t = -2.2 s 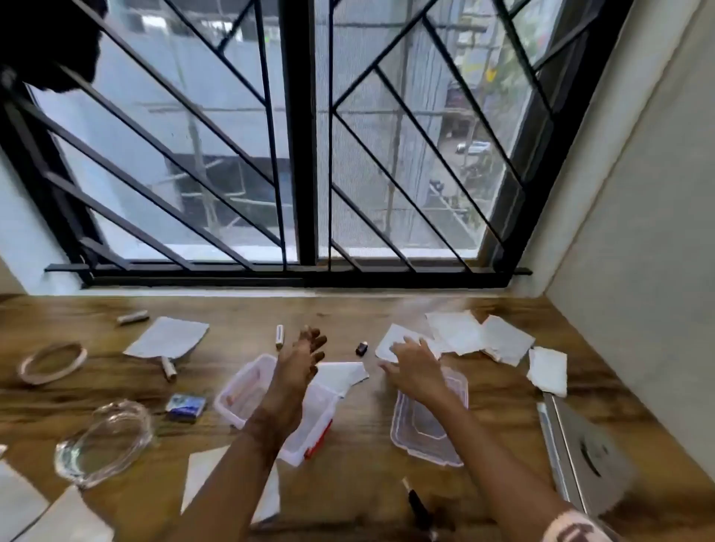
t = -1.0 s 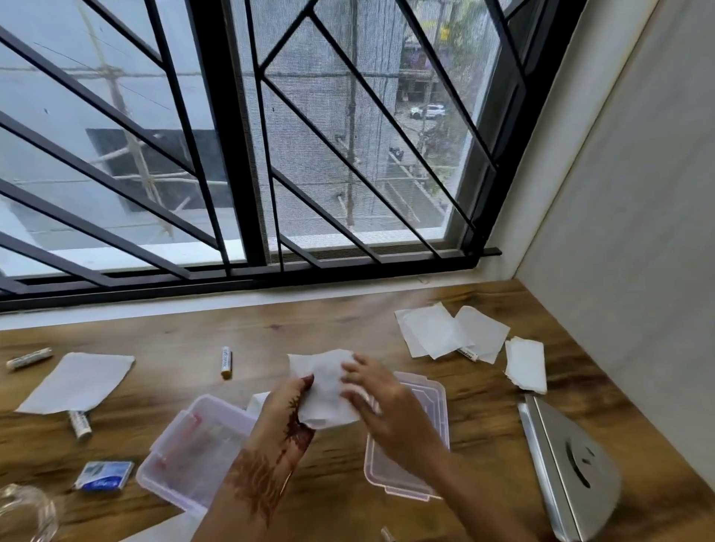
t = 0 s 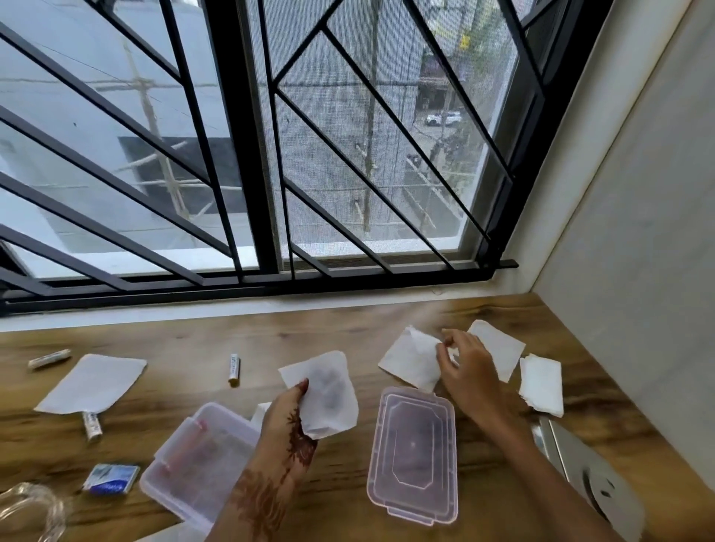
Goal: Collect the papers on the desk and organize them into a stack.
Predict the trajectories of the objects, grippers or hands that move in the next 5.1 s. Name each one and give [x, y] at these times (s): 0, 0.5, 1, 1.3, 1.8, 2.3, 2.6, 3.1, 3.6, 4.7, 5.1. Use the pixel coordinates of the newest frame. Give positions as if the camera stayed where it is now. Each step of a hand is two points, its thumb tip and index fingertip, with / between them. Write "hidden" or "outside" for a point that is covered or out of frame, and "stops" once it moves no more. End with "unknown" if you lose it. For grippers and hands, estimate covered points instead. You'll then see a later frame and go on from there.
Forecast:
white tissue paper (stack): [322, 393] [326, 384] [316, 410] [300, 410] [295, 405] [296, 397] [316, 404] [325, 404] [332, 405] [361, 405] [371, 404]
white tissue paper: [430, 346] [331, 378] hidden hidden hidden hidden hidden hidden hidden hidden hidden
white tissue paper: [409, 360] [409, 360] [409, 360] [411, 354] [384, 345] [294, 395] [315, 410] hidden hidden hidden hidden
white tissue paper: [498, 348] [498, 348] [498, 348] [498, 348] [498, 348] [498, 348] [498, 348] [488, 348] [470, 327] hidden hidden
folded white tissue paper: [542, 384] [542, 384] [542, 384] [542, 384] [542, 384] [542, 384] [542, 384] [542, 384] [542, 384] [542, 384] [573, 394]
left hand: [309, 381]/[326, 384] [313, 382]/[345, 394] [296, 395]/[315, 385] [287, 394]/[307, 386] [280, 391]/[304, 382] [274, 374]/[315, 392] [301, 388]/[318, 384] [310, 388]/[324, 387] [319, 385]/[335, 388] [346, 391]/[373, 396] [358, 393]/[379, 391]
right hand: [439, 345]/[439, 343] [317, 390]/[325, 389] [378, 361]/[376, 361] [388, 366]/[399, 361] [381, 343]/[383, 346] [280, 385]/[281, 387] [337, 366]/[332, 364] [500, 374]/[494, 365] [484, 334]/[481, 333] [501, 372]/[508, 363] [565, 404]/[596, 419]

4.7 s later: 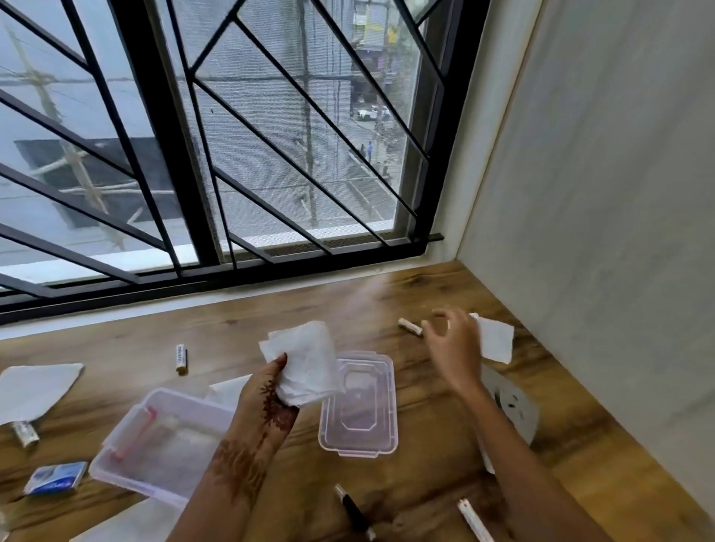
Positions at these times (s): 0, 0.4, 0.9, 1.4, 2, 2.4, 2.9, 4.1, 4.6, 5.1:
white tissue paper (stack): [303, 362] [313, 363] [314, 365] [311, 365] [309, 365] [311, 359] [295, 365] [276, 377] [268, 366] [268, 385]
folded white tissue paper: [494, 338] [490, 337] [484, 326] [462, 317] [459, 316] [432, 297] [372, 332] [342, 341] [246, 397] hidden
folded white tissue paper: hidden [461, 331] [461, 331] [455, 321] [458, 320] [431, 299] [374, 337] [335, 401] [335, 401] [350, 390]
left hand: [290, 355]/[312, 351] [301, 355]/[320, 350] [298, 355]/[317, 352] [299, 356]/[319, 356] [297, 354]/[313, 351] [298, 349]/[315, 345] [287, 352]/[306, 347] [262, 367]/[281, 360] [266, 351]/[287, 363] [255, 373]/[267, 370]
right hand: [424, 321]/[430, 313] [483, 345]/[508, 354] [481, 336]/[494, 330] [440, 335]/[445, 335] [457, 320]/[456, 321] [437, 299]/[436, 292] [378, 341]/[380, 332] [347, 338]/[352, 328] [258, 374]/[252, 359] [340, 417]/[340, 405]

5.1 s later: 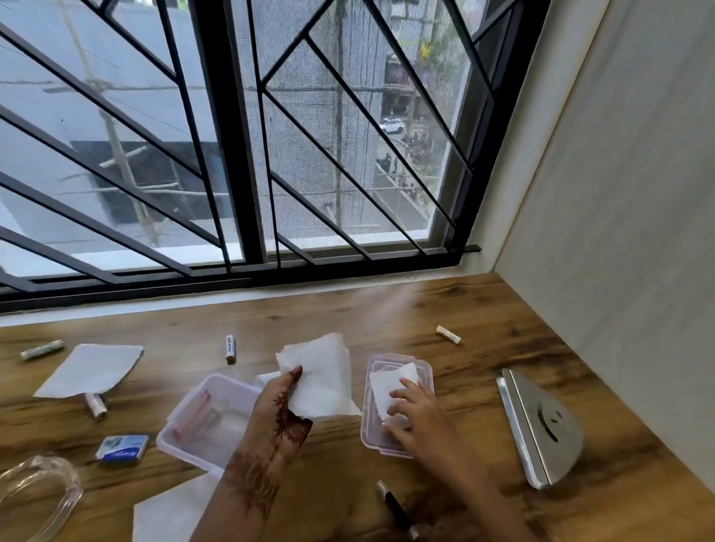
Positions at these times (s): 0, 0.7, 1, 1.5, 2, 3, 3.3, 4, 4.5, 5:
white tissue paper (stack): [318, 378] [316, 378] [304, 367] [255, 447] outside outside outside outside outside [51, 514]
folded white tissue paper: [394, 390] [368, 331] [297, 367] hidden hidden hidden hidden hidden hidden hidden
white tissue paper: [173, 511] [173, 511] [173, 511] [173, 511] [173, 511] [173, 511] [173, 511] [177, 528] outside hidden
left hand: [307, 365]/[319, 363] [302, 366]/[316, 367] [277, 353]/[300, 359] unknown
right hand: [382, 416]/[381, 405] [372, 329]/[371, 336] [279, 382]/[287, 370] [315, 445]/[313, 426] outside outside outside outside outside [74, 491]/[99, 467]

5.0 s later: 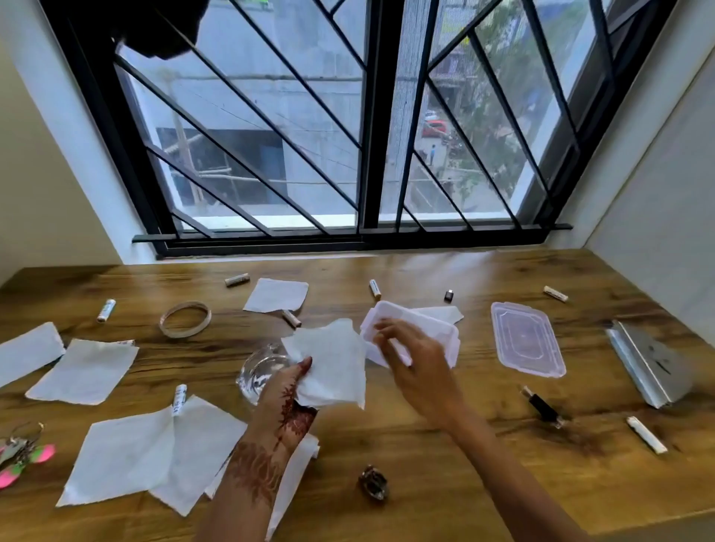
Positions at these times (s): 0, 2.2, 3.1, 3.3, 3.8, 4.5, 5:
white tissue paper (stack): [328, 364] [262, 347] [145, 443] [142, 451] [137, 487] [69, 501] [44, 511]
white tissue paper: [439, 315] [270, 337] hidden hidden hidden hidden hidden
white tissue paper: [285, 475] [285, 475] [250, 468] [252, 457] [122, 483] hidden hidden
white tissue paper: [201, 453] [201, 453] [201, 453] [201, 453] [201, 453] [201, 453] [186, 444]
left hand: [316, 357]/[329, 351] [254, 335]/[279, 344] [131, 438]/[141, 424] [116, 447]/[130, 427] [101, 461]/[135, 448] [43, 503]/[68, 486] [15, 510]/[45, 495]
right hand: [375, 337]/[371, 331] [253, 370]/[254, 369] [252, 510]/[246, 501] [255, 465]/[248, 458] [120, 462]/[122, 438] [221, 434]/[223, 415] [214, 415]/[222, 394]

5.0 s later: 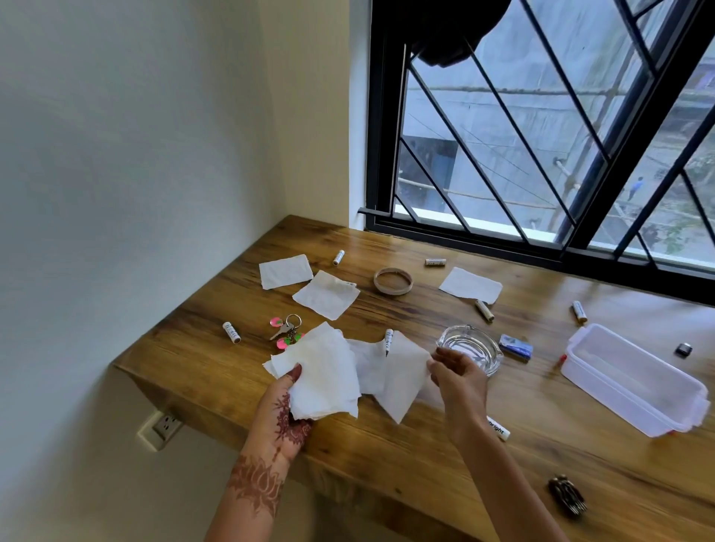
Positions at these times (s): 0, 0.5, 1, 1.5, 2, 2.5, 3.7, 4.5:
white tissue paper (stack): [320, 372] [329, 379] [306, 370] [298, 372] [295, 360] [286, 329] [270, 289] [256, 295]
white tissue paper: [401, 374] [341, 359] [307, 364] hidden hidden hidden hidden hidden
white tissue paper: [366, 365] [366, 365] [366, 365] [354, 364] [359, 321] [286, 317] hidden hidden
white tissue paper: [326, 295] [326, 295] [326, 295] [326, 295] [326, 295] [326, 295] [334, 272] hidden
left hand: [312, 362]/[317, 363] [320, 364]/[337, 367] [297, 357]/[314, 366] [291, 361]/[302, 362] [290, 348]/[300, 350] [279, 307]/[298, 324] [266, 276]/[277, 280] [249, 287]/[255, 293]
right hand: [429, 361]/[436, 347] [356, 341]/[353, 333] [299, 383]/[301, 362] [377, 360]/[386, 363] [354, 302]/[359, 304] [277, 321]/[271, 320] [331, 251]/[333, 253] [291, 264]/[292, 262]

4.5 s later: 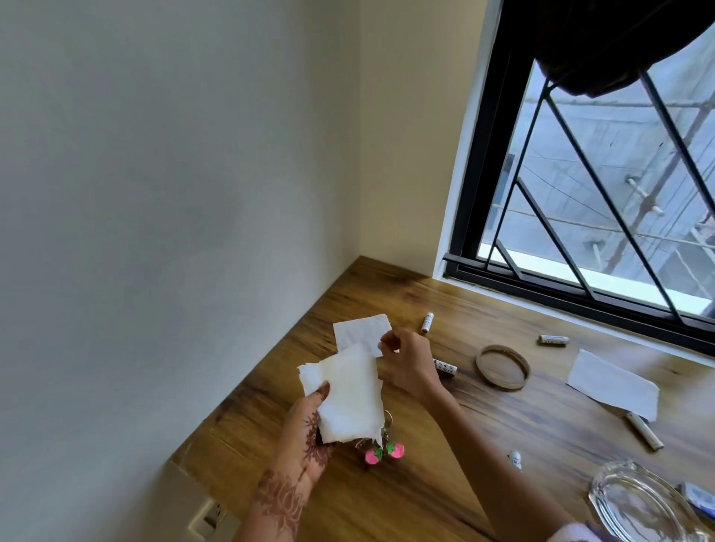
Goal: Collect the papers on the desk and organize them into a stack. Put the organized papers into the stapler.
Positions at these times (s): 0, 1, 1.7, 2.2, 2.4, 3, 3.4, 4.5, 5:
white tissue paper (stack): [346, 394] [359, 379] [444, 371] [451, 372] [450, 375] [475, 409] [508, 482] outside outside
white tissue paper: [362, 334] [390, 328] hidden hidden hidden hidden hidden hidden hidden
white tissue paper: [613, 384] [613, 384] [613, 384] [613, 384] [571, 362] [481, 402] hidden hidden hidden
left hand: [339, 385]/[343, 388] [352, 366]/[353, 366] [434, 354]/[443, 360] [443, 353]/[448, 357] [442, 355]/[447, 361] [444, 369]/[480, 392] [490, 456]/[503, 457] outside unknown
right hand: [382, 343]/[382, 338] [406, 326]/[403, 325] [510, 351]/[507, 349] [576, 378]/[575, 389] [573, 360]/[571, 361] [455, 414]/[443, 390] [571, 467]/[550, 446] outside unknown

